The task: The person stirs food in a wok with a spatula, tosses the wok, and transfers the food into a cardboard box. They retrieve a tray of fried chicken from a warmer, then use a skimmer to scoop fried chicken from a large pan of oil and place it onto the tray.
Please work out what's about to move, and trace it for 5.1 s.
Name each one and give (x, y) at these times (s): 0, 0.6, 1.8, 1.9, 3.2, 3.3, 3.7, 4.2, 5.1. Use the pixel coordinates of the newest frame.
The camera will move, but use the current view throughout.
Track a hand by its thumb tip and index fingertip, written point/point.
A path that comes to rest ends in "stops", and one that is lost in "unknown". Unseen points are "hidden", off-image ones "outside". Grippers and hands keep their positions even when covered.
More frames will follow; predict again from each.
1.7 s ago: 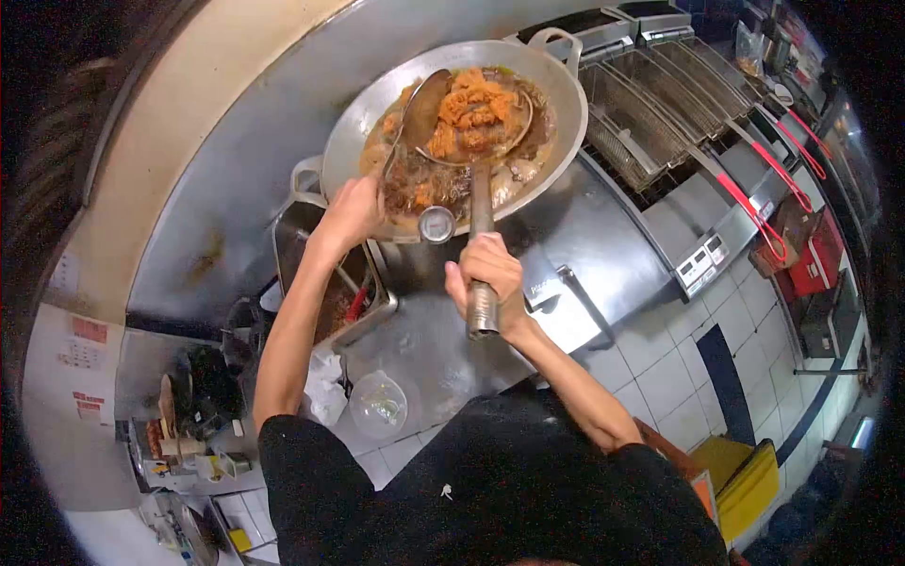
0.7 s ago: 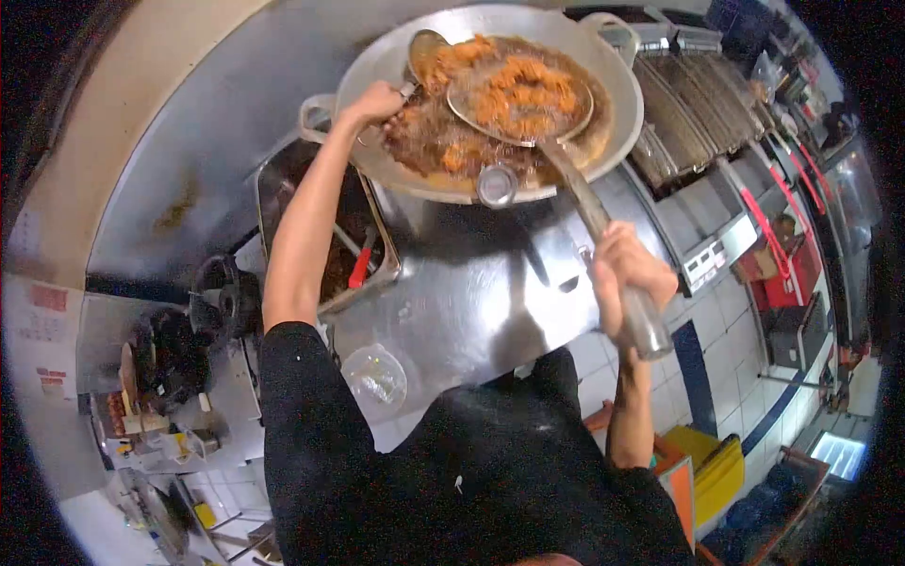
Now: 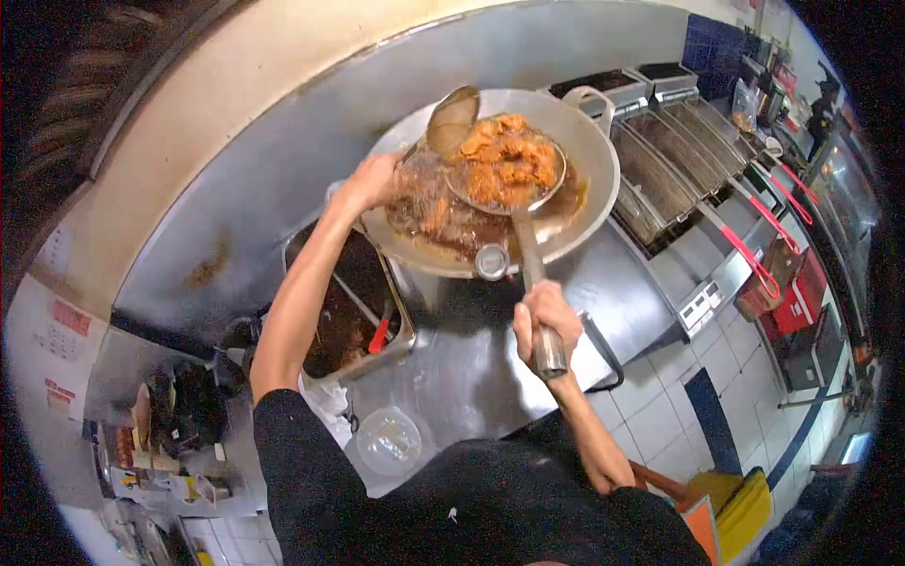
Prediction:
large long-handled metal skimmer: (515, 198) (503, 185) (484, 188) (485, 189) (493, 204) (495, 206) (493, 208) (493, 232) (538, 193)
small mesh strainer: (451, 122) (448, 130) (485, 112) (486, 111) (479, 72) (479, 71) (347, 77) (332, 320) (332, 322)
pile of fried chicken pieces: (506, 160) (488, 148) (472, 156) (474, 156) (474, 156) (475, 155) (469, 153) (463, 178) (510, 128)
left hand: (394, 172)/(402, 163) (413, 183)/(416, 178) (437, 157)/(442, 140) (437, 156)/(443, 140) (375, 136)/(394, 113) (363, 131)/(383, 108) (289, 238)/(289, 210) (333, 388)/(342, 384) (612, 343)/(615, 348)
right hand: (519, 302)/(531, 323) (518, 294)/(533, 312) (525, 278)/(521, 283) (521, 281)/(524, 287) (549, 385)/(546, 374) (548, 392)/(545, 379) (560, 393)/(554, 380) (567, 396)/(560, 385) (604, 377)/(595, 369)

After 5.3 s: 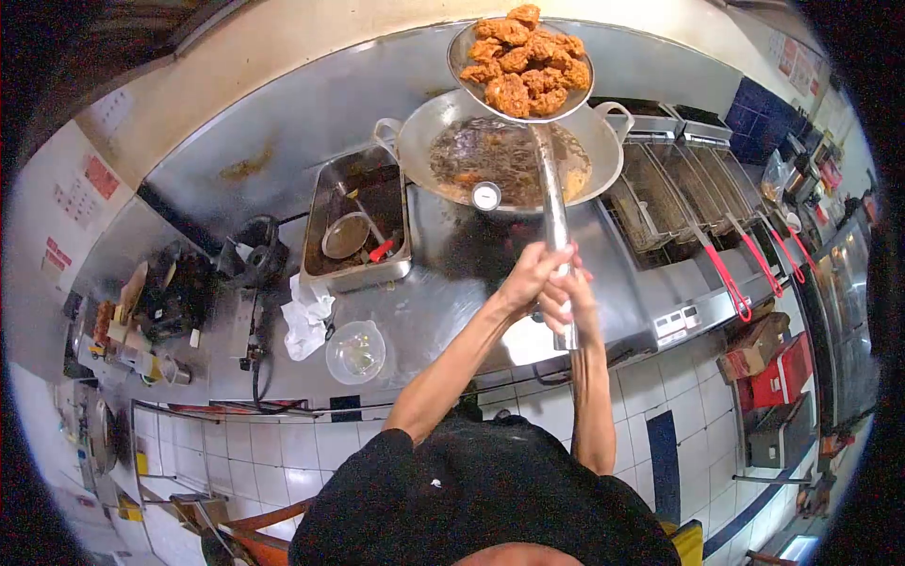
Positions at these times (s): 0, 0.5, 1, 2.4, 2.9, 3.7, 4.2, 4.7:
large long-handled metal skimmer: (534, 116) (523, 142) (497, 157) (272, 161) (293, 199) (345, 189) (454, 214) hidden
pile of fried chicken pieces: (525, 65) (516, 97) (490, 112) (256, 133) (278, 175) (346, 163) (435, 188) hidden
left hand: (568, 249)/(573, 261) (549, 271)/(554, 286) (511, 282)/(519, 296) (317, 251)/(331, 252) (326, 261)/(342, 269) (314, 272)/(312, 263) (591, 423)/(592, 419) (729, 405)/(727, 405)
right hand: (555, 277)/(552, 273) (533, 294)/(532, 291) (489, 300)/(497, 293) (310, 271)/(314, 268) (328, 279)/(332, 283) (351, 287)/(346, 295) (646, 429)/(651, 427) (719, 459)/(718, 462)

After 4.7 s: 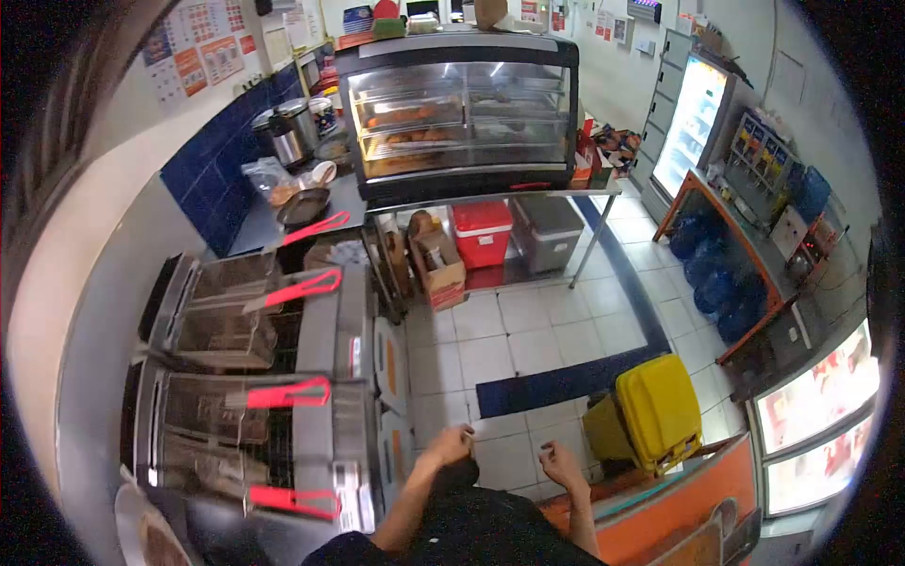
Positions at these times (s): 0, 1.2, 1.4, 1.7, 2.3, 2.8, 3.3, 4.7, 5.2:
metal tray with fried chicken: (410, 115) (410, 115) (410, 115) (408, 120) (416, 119) (426, 155) (395, 203) outside outside
sliding glass warmer door: (407, 119) (487, 117) (518, 104) stops
left hand: (472, 437)/(472, 431) (517, 137)/(516, 135) (466, 134)/(469, 135) (370, 119)/(367, 123) (394, 117)/(397, 122) (388, 154)/(391, 163) (405, 206)/(406, 218) outside outside
right hand: (540, 456)/(545, 447) (445, 102)/(444, 100) (432, 112)/(431, 109) (447, 100)/(449, 98) (427, 106)/(427, 114) (467, 136)/(464, 137) (450, 164)/(444, 167) outside (438, 532)/(450, 522)

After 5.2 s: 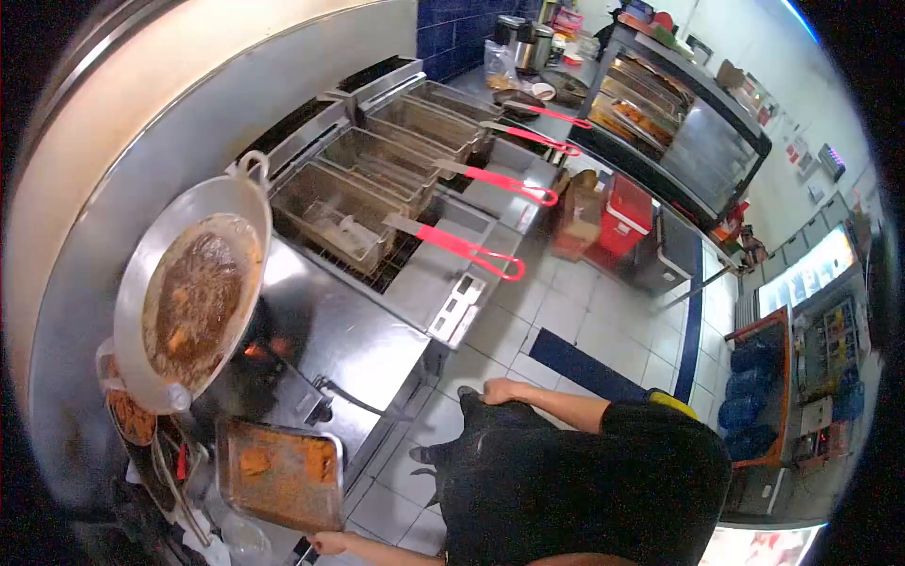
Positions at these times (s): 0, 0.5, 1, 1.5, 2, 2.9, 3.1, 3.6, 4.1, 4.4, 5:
left hand: (307, 534)/(309, 533) (390, 522)/(390, 523) outside outside outside unknown
right hand: (476, 400)/(486, 399) (479, 423)/(483, 419) outside outside unknown

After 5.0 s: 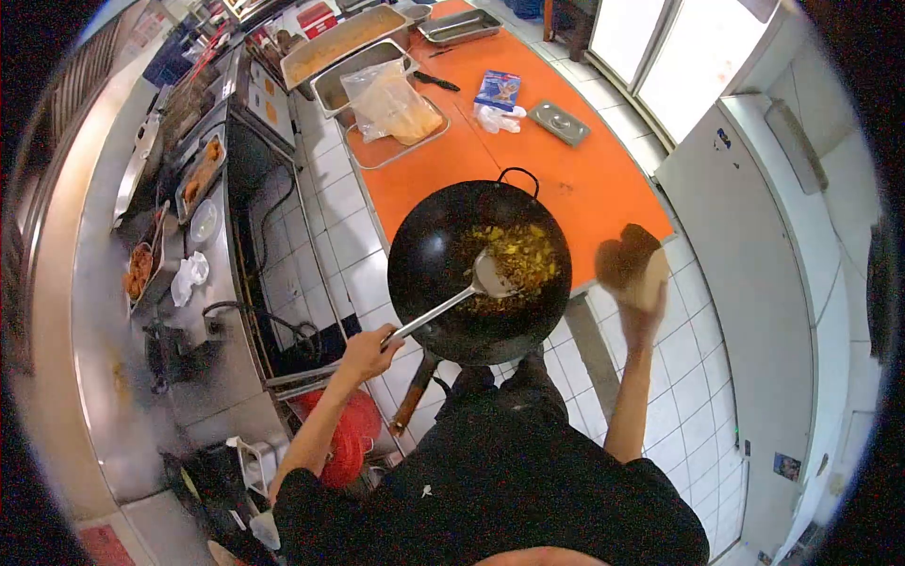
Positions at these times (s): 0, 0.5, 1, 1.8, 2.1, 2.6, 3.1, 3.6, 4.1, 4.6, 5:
brown cardboard takeout box: (632, 266) (546, 248) (562, 227) (672, 251) (647, 231) (601, 238) (556, 231) (626, 226) (665, 234) (611, 226) (562, 237)
metal spatula: (468, 291) (468, 291) (430, 276) (479, 295) (481, 284) (458, 283) (486, 269) (429, 317) (480, 279) (471, 270) (438, 275)
stir-fried rice with egg: (515, 263) (519, 269) (513, 274) (530, 257) (520, 247) (511, 246) (535, 275) (523, 261) (517, 240) (492, 224) (481, 229)
left hand: (402, 341)/(395, 333) (413, 404)/(399, 387) (380, 434)/(362, 415) (437, 347)/(430, 341) (446, 352)/(437, 343) (427, 392)/(414, 377) (427, 416)/(413, 387) (395, 402)/(382, 386) (466, 347)/(452, 347) (464, 353)/(453, 348) (425, 400)/(413, 387)
right hand: (663, 285)/(645, 263) (578, 243)/(551, 236) (588, 234)/(554, 218) (695, 267)/(678, 241) (658, 245)/(654, 227) (640, 245)/(609, 228) (597, 237)/(557, 223) (654, 240)/(626, 216) (689, 251)/(667, 224) (645, 234)/(616, 213) (604, 239)/(574, 227)

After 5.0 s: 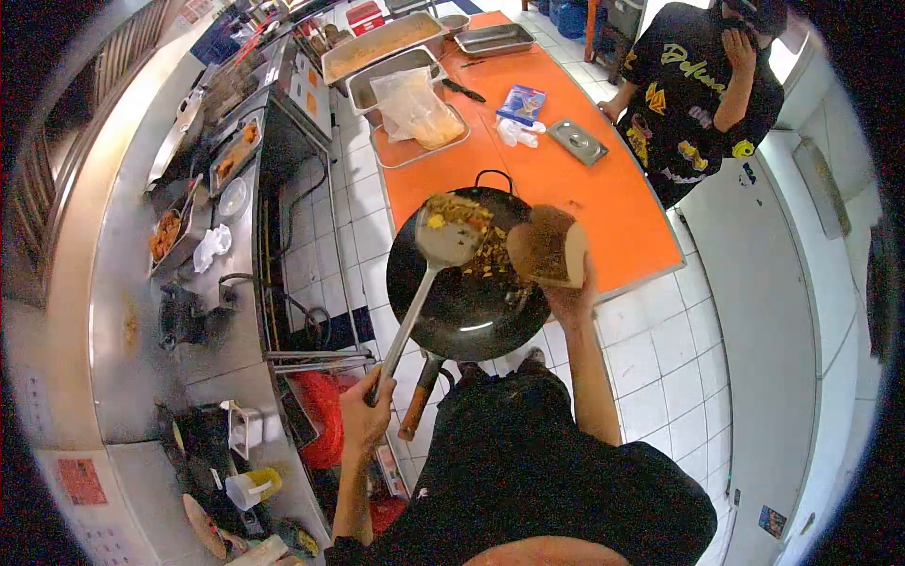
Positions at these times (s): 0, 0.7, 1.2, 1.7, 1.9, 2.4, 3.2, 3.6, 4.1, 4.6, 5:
brown cardboard takeout box: (549, 248) (550, 250) (597, 240) (587, 245) stops
metal spatula: (431, 272) (396, 267) (419, 329) (400, 322) (424, 286) (413, 256) (487, 281) (440, 288) (586, 241) (624, 247) (609, 244)
black wok with wooden handle: (471, 275) (471, 275) (471, 275) (471, 275) (470, 275) (471, 281) (477, 274) (493, 283) (629, 250) (676, 225) (670, 210)
stir-fried rice with egg: (475, 233) (486, 255) (486, 255) (486, 255) (490, 256) (504, 254) (497, 291) (507, 293) (616, 266) (649, 250) (638, 247)
left hand: (393, 381)/(385, 369) (354, 384)/(341, 368) (379, 374)/(369, 370) (357, 361)/(345, 359) (378, 321)/(367, 317) (357, 271)/(355, 261) (380, 303)/(378, 293) (380, 375)/(371, 377) (478, 304)/(476, 291) (544, 296)/(560, 268) (536, 298)/(549, 268)
right hand: (592, 255)/(565, 241) (580, 251)/(554, 234) (621, 244)/(607, 241) (513, 380)/(509, 382) (401, 398)/(401, 400) (442, 406)/(453, 416) (507, 409)/(517, 408) (500, 439)/(506, 435) (561, 423)/(567, 427) (611, 384)/(618, 380) (623, 366)/(629, 363)

